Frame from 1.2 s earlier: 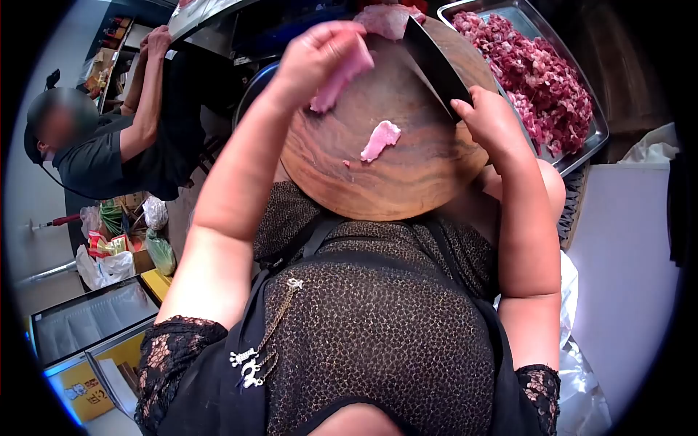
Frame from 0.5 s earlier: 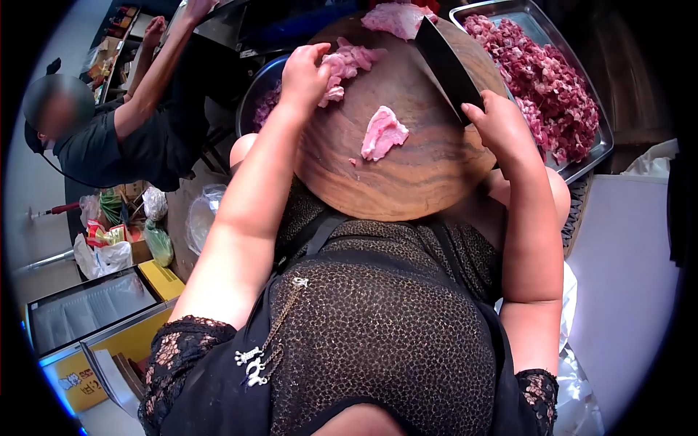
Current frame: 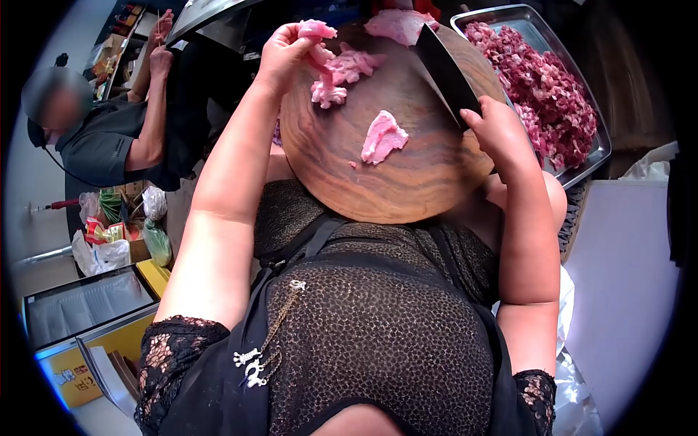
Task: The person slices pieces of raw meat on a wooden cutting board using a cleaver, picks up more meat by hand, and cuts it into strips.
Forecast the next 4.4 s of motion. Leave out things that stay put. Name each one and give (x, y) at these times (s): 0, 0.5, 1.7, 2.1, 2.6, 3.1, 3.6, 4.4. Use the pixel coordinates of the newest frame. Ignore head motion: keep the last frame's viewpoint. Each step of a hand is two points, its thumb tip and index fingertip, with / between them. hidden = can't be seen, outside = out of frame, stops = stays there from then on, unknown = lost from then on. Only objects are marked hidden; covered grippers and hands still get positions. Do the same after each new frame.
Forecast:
cleaver: (447, 72) (446, 72) (391, 132) (387, 123) (424, 148) (415, 147) (413, 89) (378, 142)
piece of raw pink meat: (320, 52) (375, 131) (384, 137) (379, 126) (391, 145) (360, 137) (361, 134) (363, 129)
left hand: (318, 33)/(321, 28) (372, 143)/(351, 125) (382, 140)/(379, 128) (382, 136)/(383, 122) (380, 139)/(381, 131) (396, 156)/(402, 149) (388, 150)/(387, 136) (378, 152)/(382, 134)
right hand: (464, 112)/(477, 117) (464, 113)/(482, 119) (428, 171)/(435, 171) (427, 168)/(430, 167) (453, 183)/(463, 192) (442, 195)/(453, 204) (430, 129)/(443, 129) (418, 181)/(419, 181)

